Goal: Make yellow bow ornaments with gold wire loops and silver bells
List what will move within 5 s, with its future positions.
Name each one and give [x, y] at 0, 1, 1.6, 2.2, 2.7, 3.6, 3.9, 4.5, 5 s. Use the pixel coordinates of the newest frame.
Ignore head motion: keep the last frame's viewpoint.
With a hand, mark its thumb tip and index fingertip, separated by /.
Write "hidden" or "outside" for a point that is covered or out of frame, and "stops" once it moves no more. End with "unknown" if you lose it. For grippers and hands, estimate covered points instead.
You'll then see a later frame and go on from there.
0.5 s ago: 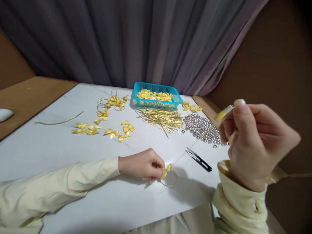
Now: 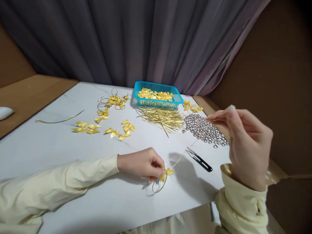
yellow bow with gold loop and bell: [166, 174] [173, 162] [173, 163] [172, 167] [172, 169] [169, 172] [170, 173] [170, 171] [170, 170]
needle with yellow thread: [196, 141] hidden hidden hidden hidden hidden hidden [195, 166] [190, 165]
left hand: [164, 174]/[156, 182] [170, 163]/[164, 174] [169, 165]/[163, 173] [168, 167]/[160, 174] [169, 170]/[159, 175] [168, 175]/[159, 181] [168, 177]/[160, 182] [164, 173]/[157, 178] [168, 172]/[159, 178]
right hand: [233, 112]/[220, 119] [177, 169]/[172, 170] [173, 169]/[176, 182] [178, 172]/[181, 183] [178, 176]/[179, 166] [174, 176]/[173, 182] [174, 176]/[173, 183] [205, 172]/[199, 170] [175, 178]/[170, 173]

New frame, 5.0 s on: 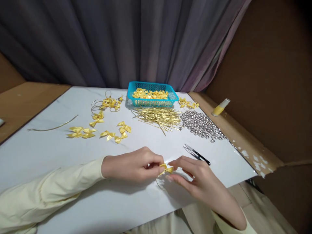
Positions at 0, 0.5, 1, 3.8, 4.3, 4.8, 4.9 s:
yellow bow with gold loop and bell: [166, 169] [164, 171] [166, 172] [157, 150] stops
needle with yellow thread: [186, 162] [181, 161] [176, 160] [183, 161] stops
right hand: [171, 177]/[167, 172] [173, 174]/[168, 178] [183, 164]/[180, 162] [189, 154]/[186, 147] [185, 157]/[182, 152] [190, 163]/[182, 162] [189, 163]/[183, 163]

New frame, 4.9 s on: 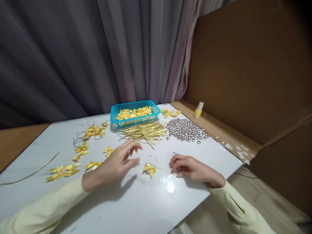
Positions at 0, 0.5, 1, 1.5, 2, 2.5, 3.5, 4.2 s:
yellow bow with gold loop and bell: [150, 169] [149, 174] [145, 174] [144, 172] [148, 174] [158, 165] [160, 159] [161, 160]
needle with yellow thread: [175, 174] [172, 176] [166, 174] [171, 169] [177, 165] [188, 165] [160, 166] [162, 166]
left hand: [141, 159]/[142, 154] [146, 170]/[149, 172] [150, 164]/[138, 171] [140, 167]/[157, 169] [146, 174]/[149, 175] [158, 167]/[163, 168] [161, 162]/[161, 162] [163, 161]/[162, 160]
right hand: [180, 174]/[174, 177] [178, 170]/[180, 173] [173, 171]/[168, 172] [174, 162]/[175, 164] [187, 155]/[188, 156] [206, 162]/[206, 160] [164, 175]/[161, 167] [164, 169]/[162, 166]

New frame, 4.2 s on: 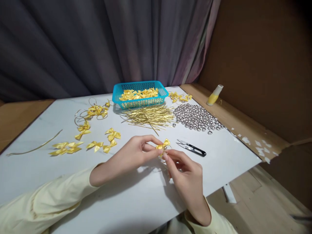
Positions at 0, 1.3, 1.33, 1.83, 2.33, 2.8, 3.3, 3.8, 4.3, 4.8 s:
yellow bow with gold loop and bell: [163, 147] [160, 142] [160, 142] [159, 145] [159, 149] [159, 150] [160, 152] [165, 156] [161, 152] [161, 152]
needle with yellow thread: [164, 155] [163, 157] [165, 160] [174, 153] [168, 163] [161, 166] [157, 170] [170, 160] [163, 175] [161, 172]
left hand: [166, 150]/[164, 149] [158, 146]/[161, 144] [158, 146]/[161, 145] [156, 150]/[162, 148] [157, 153]/[161, 155] [155, 155]/[155, 159] [154, 158]/[154, 163] [160, 161]/[164, 161] [158, 156]/[164, 153] [158, 157]/[162, 158]
right hand: [167, 159]/[165, 155] [169, 152]/[169, 144] [169, 152]/[168, 145] [180, 148]/[180, 142] [172, 162]/[174, 146] [165, 163]/[166, 157] [159, 170]/[160, 181] [173, 148]/[173, 154] [164, 175]/[171, 185] [162, 172]/[167, 182]

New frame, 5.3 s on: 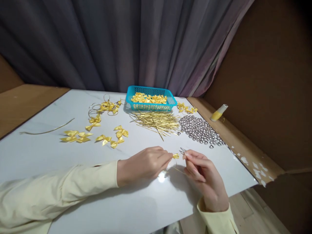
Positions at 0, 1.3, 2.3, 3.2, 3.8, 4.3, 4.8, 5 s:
yellow bow with gold loop and bell: [175, 157] [170, 149] [173, 150] [173, 149] [172, 145] [170, 136] [168, 130] [167, 130]
needle with yellow thread: [181, 166] hidden hidden hidden [169, 155] [164, 167] [175, 166] [171, 165]
left hand: [170, 162]/[173, 162] [169, 152]/[171, 150] [173, 150]/[176, 156] [172, 152]/[178, 148] [171, 149]/[177, 146] [173, 141]/[173, 139] [170, 134]/[170, 132] [170, 134]/[169, 133]
right hand: [185, 155]/[185, 161] [171, 164]/[168, 166] [171, 163]/[166, 167] [171, 161]/[166, 166] [173, 163]/[165, 160] [171, 162]/[175, 156] [184, 168]/[189, 160] [176, 164]/[180, 154]

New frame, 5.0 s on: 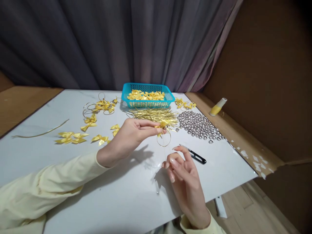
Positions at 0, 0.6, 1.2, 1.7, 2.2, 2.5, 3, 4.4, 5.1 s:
yellow bow with gold loop and bell: [162, 126] [171, 143] [171, 144] [172, 143] [172, 145] [167, 148] [169, 152] stops
needle with yellow thread: [167, 162] [166, 154] [164, 159] [162, 158] [162, 163] [161, 166] [162, 170] [170, 178] [169, 177]
left hand: [165, 130]/[165, 128] [171, 148]/[173, 144] [170, 151]/[172, 145] [174, 146]/[173, 147] [172, 148]/[172, 150] [170, 150]/[173, 154] [171, 156]/[167, 157] [173, 161]/[166, 160] [173, 160]/[166, 162]
right hand: [173, 161]/[176, 151] [168, 158]/[162, 161] [169, 159]/[165, 168] [167, 157]/[164, 166] [189, 152]/[185, 148] [171, 145]/[173, 152] [175, 150]/[174, 156] [170, 149]/[175, 157] [170, 147]/[175, 154]

